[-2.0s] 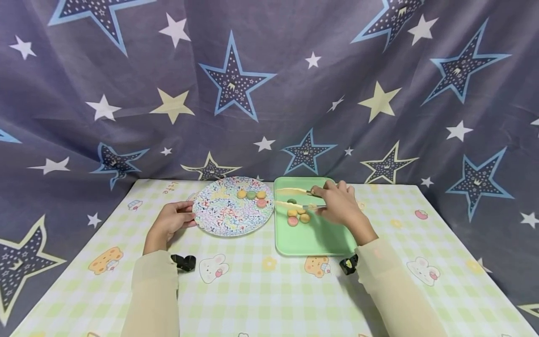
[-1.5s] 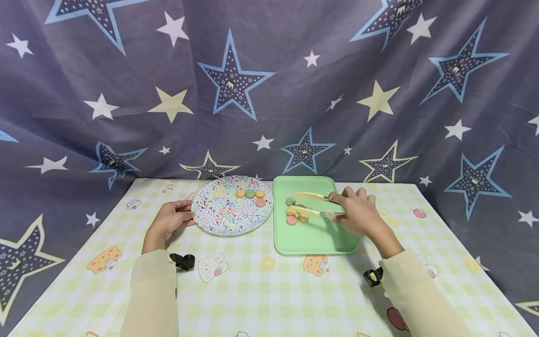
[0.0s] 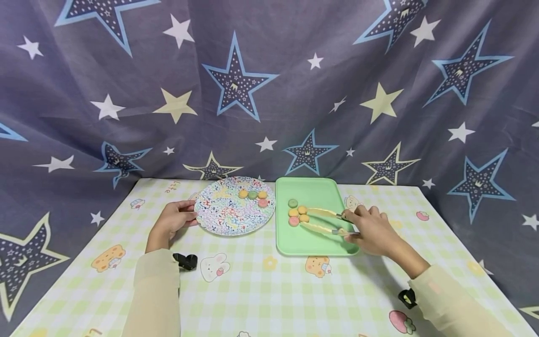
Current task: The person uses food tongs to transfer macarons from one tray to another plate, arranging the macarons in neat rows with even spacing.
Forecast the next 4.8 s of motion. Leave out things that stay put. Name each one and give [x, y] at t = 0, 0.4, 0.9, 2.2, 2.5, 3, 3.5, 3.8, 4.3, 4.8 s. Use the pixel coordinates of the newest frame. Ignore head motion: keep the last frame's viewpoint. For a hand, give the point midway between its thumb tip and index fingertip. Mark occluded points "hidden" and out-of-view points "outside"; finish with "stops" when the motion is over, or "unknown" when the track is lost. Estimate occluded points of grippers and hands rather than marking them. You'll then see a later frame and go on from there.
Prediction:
yellow-tipped food tongs: [335, 223] [335, 223] [335, 224] [332, 208] [322, 203] [307, 198] [292, 195] [286, 198] [279, 203] [278, 203]
yellow macaron: [304, 218] [304, 218] [304, 218] [301, 202] [291, 198] [278, 194] [264, 191] [258, 196] [253, 201] [252, 202]
right hand: [335, 226] [335, 226] [335, 226] [331, 210] [322, 206] [305, 200] [291, 198] [285, 199] [278, 202] [276, 203]

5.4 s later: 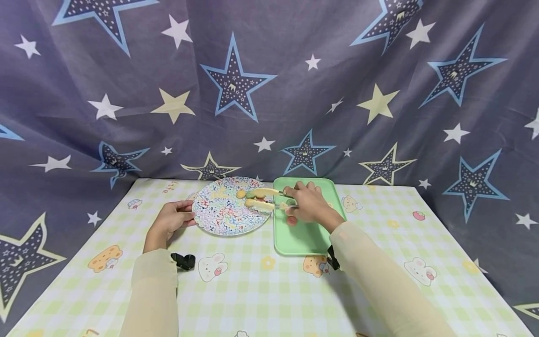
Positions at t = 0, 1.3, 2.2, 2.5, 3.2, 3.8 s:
yellow-tipped food tongs: [278, 199] [321, 201] [331, 214] [330, 212] [330, 213] [327, 204]
right hand: [277, 200] [319, 203] [331, 214] [331, 212] [331, 211] [330, 204]

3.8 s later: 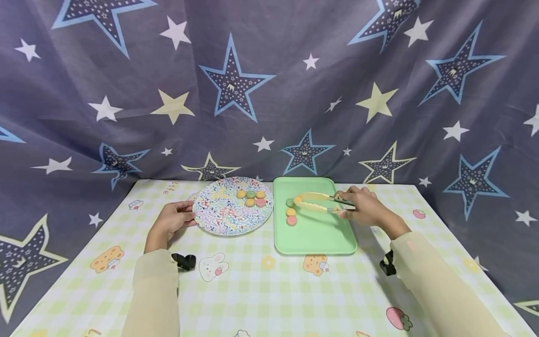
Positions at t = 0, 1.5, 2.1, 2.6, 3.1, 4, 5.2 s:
yellow-tipped food tongs: [327, 203] [286, 193] [274, 197] [269, 199] [266, 200] [268, 197] [301, 197]
yellow macaron: [297, 200] [259, 192] [247, 197] [242, 198] [240, 201] stops
right hand: [329, 203] [288, 193] [275, 197] [269, 198] [264, 198] [267, 197] [300, 198]

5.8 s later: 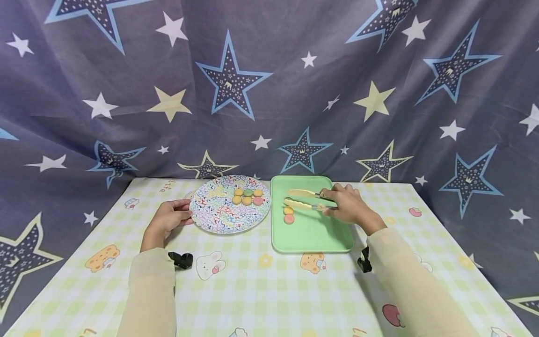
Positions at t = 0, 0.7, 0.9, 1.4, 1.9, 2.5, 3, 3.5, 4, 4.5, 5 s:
yellow-tipped food tongs: [315, 201] [316, 204] [316, 204] [316, 203] [315, 198] [307, 199] [296, 205] [289, 208] [285, 207] [283, 207] [295, 207]
green macaron: [287, 200] [287, 200] [288, 201] [288, 199] [287, 193] [279, 196] [267, 202] [260, 206] stops
right hand: [313, 201] [316, 203] [316, 202] [317, 201] [316, 198] [307, 200] [296, 205] [288, 207] [284, 208] [280, 208] [293, 207]

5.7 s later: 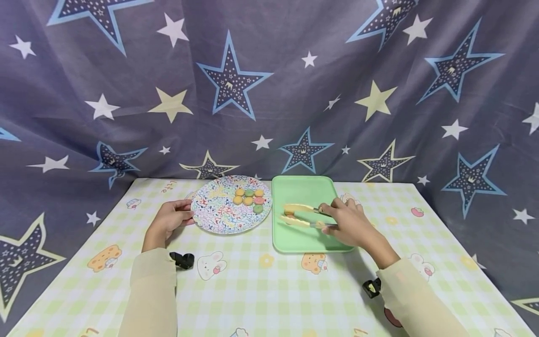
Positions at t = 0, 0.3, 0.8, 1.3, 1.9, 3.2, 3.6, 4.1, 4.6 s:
yellow-tipped food tongs: [314, 217] [318, 219] [321, 223] [319, 223] [319, 225] [322, 226] [323, 224] [316, 214] [303, 208]
pink macaron: [290, 219] [290, 219] [290, 219] [290, 219] [290, 218] [293, 220] [293, 218] [286, 209] [271, 205]
right hand: [312, 219] [318, 222] [321, 224] [319, 224] [316, 226] [324, 225] [324, 223] [317, 214] [301, 209]

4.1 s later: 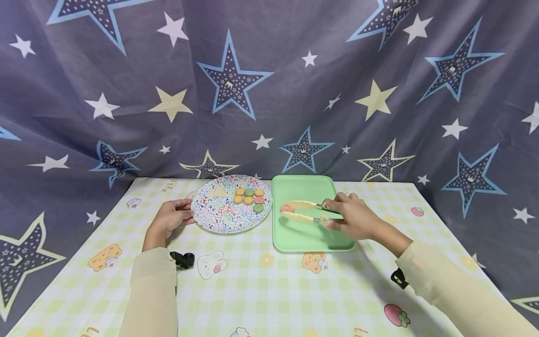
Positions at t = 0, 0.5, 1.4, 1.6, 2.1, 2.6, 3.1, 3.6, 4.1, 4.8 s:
yellow-tipped food tongs: [316, 213] [303, 208] [278, 205] [276, 207] [274, 208] [274, 208] [286, 204] [304, 205] [316, 209] [318, 213]
pink macaron: [286, 209] [272, 205] [249, 201] [249, 204] [247, 206] stops
right hand: [317, 214] [302, 209] [277, 204] [275, 206] [272, 207] [273, 208] [284, 204] [302, 206] [314, 211] [316, 213]

